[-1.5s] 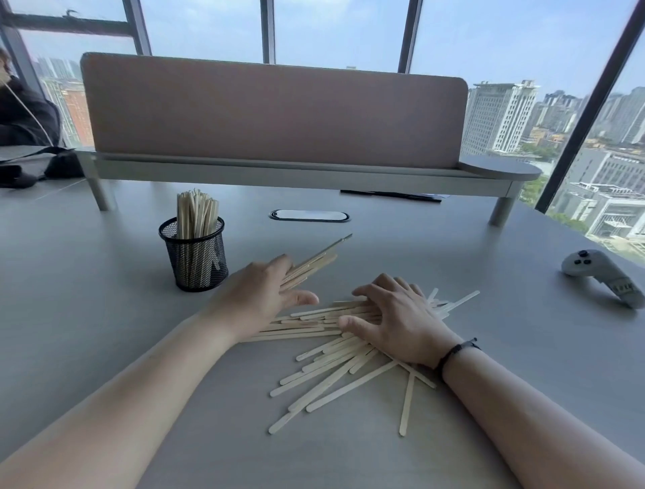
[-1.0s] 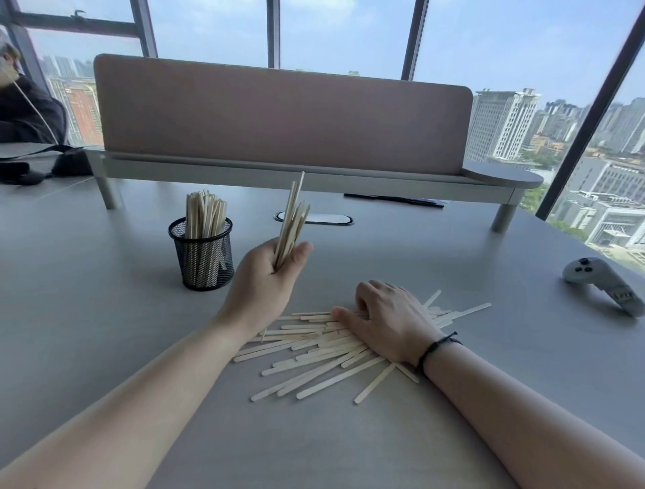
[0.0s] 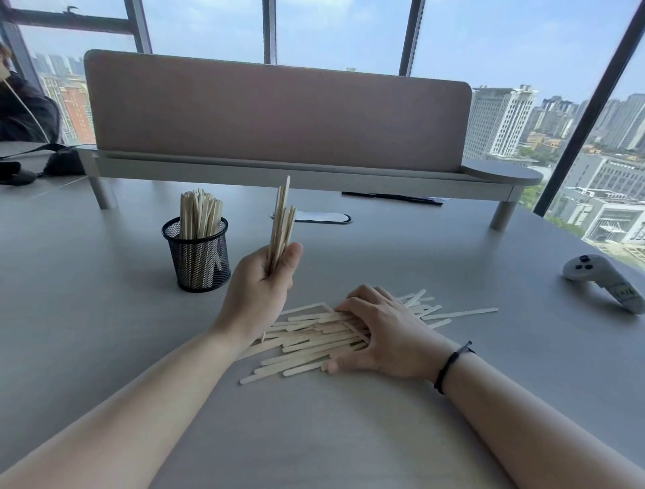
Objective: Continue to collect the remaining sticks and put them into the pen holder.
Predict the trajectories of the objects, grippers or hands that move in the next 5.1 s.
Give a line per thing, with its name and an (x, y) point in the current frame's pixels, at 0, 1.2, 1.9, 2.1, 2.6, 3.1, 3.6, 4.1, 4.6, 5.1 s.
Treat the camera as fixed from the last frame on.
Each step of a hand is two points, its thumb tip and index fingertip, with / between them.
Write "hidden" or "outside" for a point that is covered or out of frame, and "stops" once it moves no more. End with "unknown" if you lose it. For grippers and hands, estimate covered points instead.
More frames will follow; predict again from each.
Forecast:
bunch of wooden sticks: (278, 247) (242, 233) (239, 248) (235, 247) (241, 251) (243, 254) (255, 261) (260, 278) (250, 278) (241, 265)
bunch of wooden sticks: (353, 331) (362, 305) (339, 273) (338, 246) (330, 278) (356, 221) (335, 219) (332, 265) (336, 268) (303, 252)
left hand: (298, 245)/(276, 280) (258, 216)/(245, 265) (264, 225)/(245, 266) (258, 225)/(244, 268) (262, 231)/(243, 274) (261, 222)/(256, 268) (277, 233)/(269, 274) (287, 243)/(280, 279) (275, 232)/(249, 266) (261, 215)/(248, 260)
right hand: (328, 368)/(330, 310) (325, 311)/(362, 304) (323, 275)/(355, 277) (319, 244)/(352, 257) (310, 275)/(334, 289) (330, 215)/(365, 242) (311, 197)/(317, 230) (307, 230)/(320, 257) (319, 206)/(328, 252) (283, 198)/(304, 239)

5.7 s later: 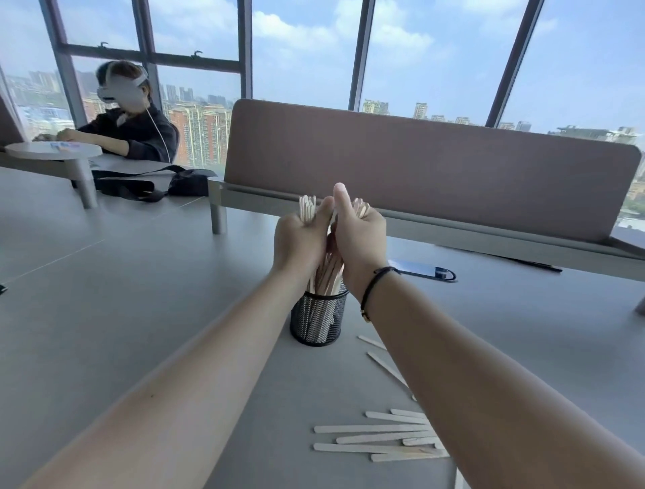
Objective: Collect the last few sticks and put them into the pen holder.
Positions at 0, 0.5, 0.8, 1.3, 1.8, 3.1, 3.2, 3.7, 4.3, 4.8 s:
bunch of wooden sticks: (403, 436) (403, 436) (456, 422) (440, 392) (420, 374) (430, 387) (430, 386) (430, 380) (431, 387) (442, 393)
left hand: (331, 197)/(321, 234) (384, 261)/(378, 249) outside/(456, 373) (435, 418)/(413, 359) (464, 413)/(424, 351) (439, 416)/(424, 362) (440, 412)/(417, 358) (440, 404)/(420, 355) (455, 415)/(450, 379) (429, 388)/(435, 381)
right hand: (337, 186)/(350, 221) (376, 231)/(360, 241) (473, 339)/(470, 326) (534, 391)/(519, 374) (468, 351)/(460, 351) (539, 406)/(501, 401) (539, 418)/(500, 403) (469, 426)/(465, 357) (476, 390)/(468, 349) (472, 369)/(450, 367)

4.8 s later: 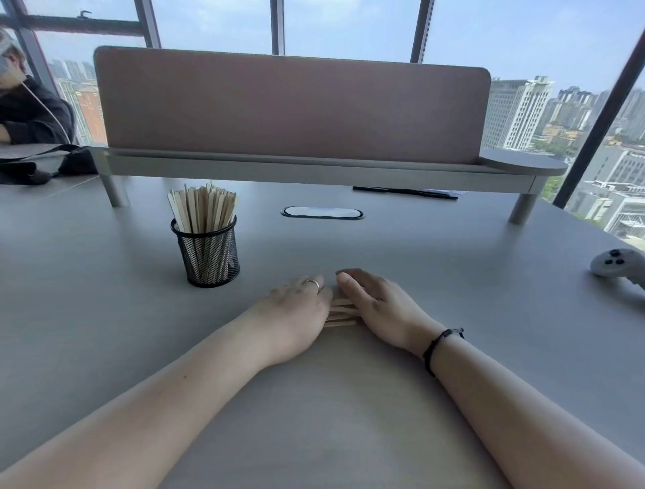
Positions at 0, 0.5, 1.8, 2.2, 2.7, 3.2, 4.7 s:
bunch of wooden sticks: (338, 309) (328, 282) (248, 259) (236, 274) (242, 273) (244, 273) (249, 272)
small bunch of wooden sticks: hidden (346, 315) (317, 322) (319, 321) (323, 323) (323, 322) (386, 263)
left hand: (312, 301)/(322, 296) (297, 299)/(313, 281) (269, 235)/(251, 276) (265, 234)/(240, 274) (272, 238)/(244, 278) (275, 239)/(248, 280) (277, 241)/(262, 276)
right hand: (341, 275)/(332, 281) (388, 241)/(365, 245) (322, 327)/(327, 316) (326, 326)/(326, 316) (332, 320)/(338, 316) (329, 317)/(330, 317) (356, 236)/(380, 273)

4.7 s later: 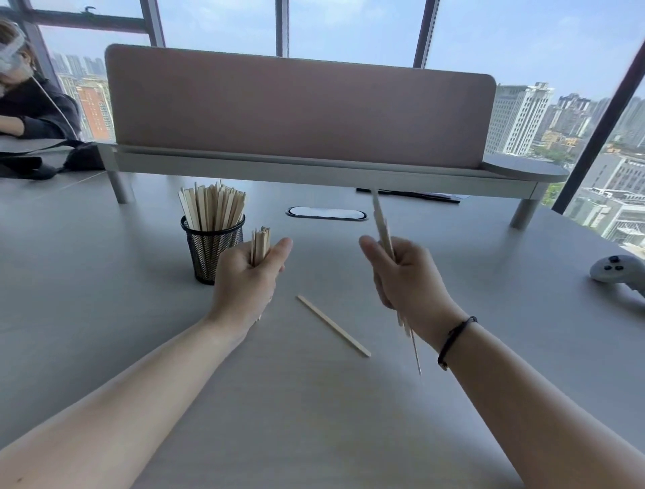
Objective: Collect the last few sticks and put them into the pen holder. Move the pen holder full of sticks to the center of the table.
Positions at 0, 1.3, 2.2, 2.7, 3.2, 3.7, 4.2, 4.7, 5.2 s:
black mesh pen holder: (212, 249) (212, 249) (212, 249) (212, 249) (212, 249) (212, 249) (212, 249) (215, 256) (255, 248)
bunch of wooden sticks: (259, 270) (257, 273) (254, 274) (244, 262) (186, 175) hidden hidden hidden hidden
small bunch of wooden sticks: (393, 264) (340, 302) (359, 264) (307, 280) (229, 149) hidden hidden hidden hidden
left hand: (286, 240)/(271, 274) (284, 236)/(274, 269) (282, 236)/(260, 279) (272, 218)/(249, 258) (198, 135)/(201, 172) (171, 156)/(192, 158) (225, 190)/(219, 178) (216, 200)/(218, 217) (268, 239)/(250, 225)
right hand: (365, 236)/(387, 273) (330, 320)/(336, 323) (321, 235)/(354, 270) (278, 240)/(306, 272) (211, 95)/(235, 148) (203, 129)/(205, 144) (203, 202)/(207, 206) (244, 228)/(260, 220) (240, 269)/(256, 254)

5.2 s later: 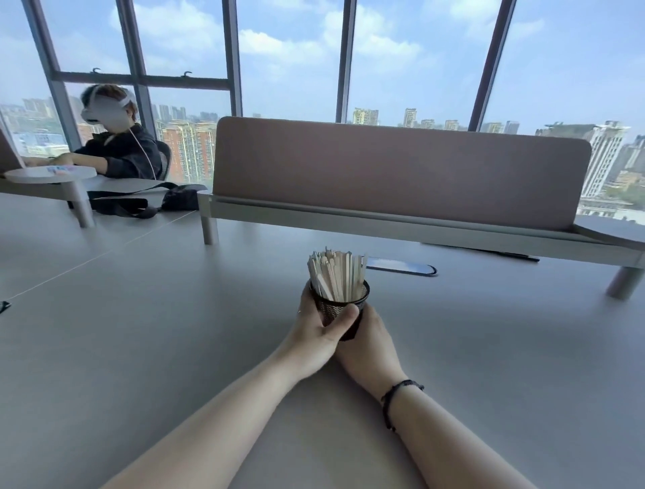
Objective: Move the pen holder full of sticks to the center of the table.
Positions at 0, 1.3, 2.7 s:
black mesh pen holder: (340, 308) (378, 274) (373, 262)
left hand: (361, 306)/(334, 282) (383, 290)/(365, 264) (369, 279)/(363, 272)
right hand: (326, 329)/(337, 312) (370, 285)/(380, 270) (369, 271)/(391, 258)

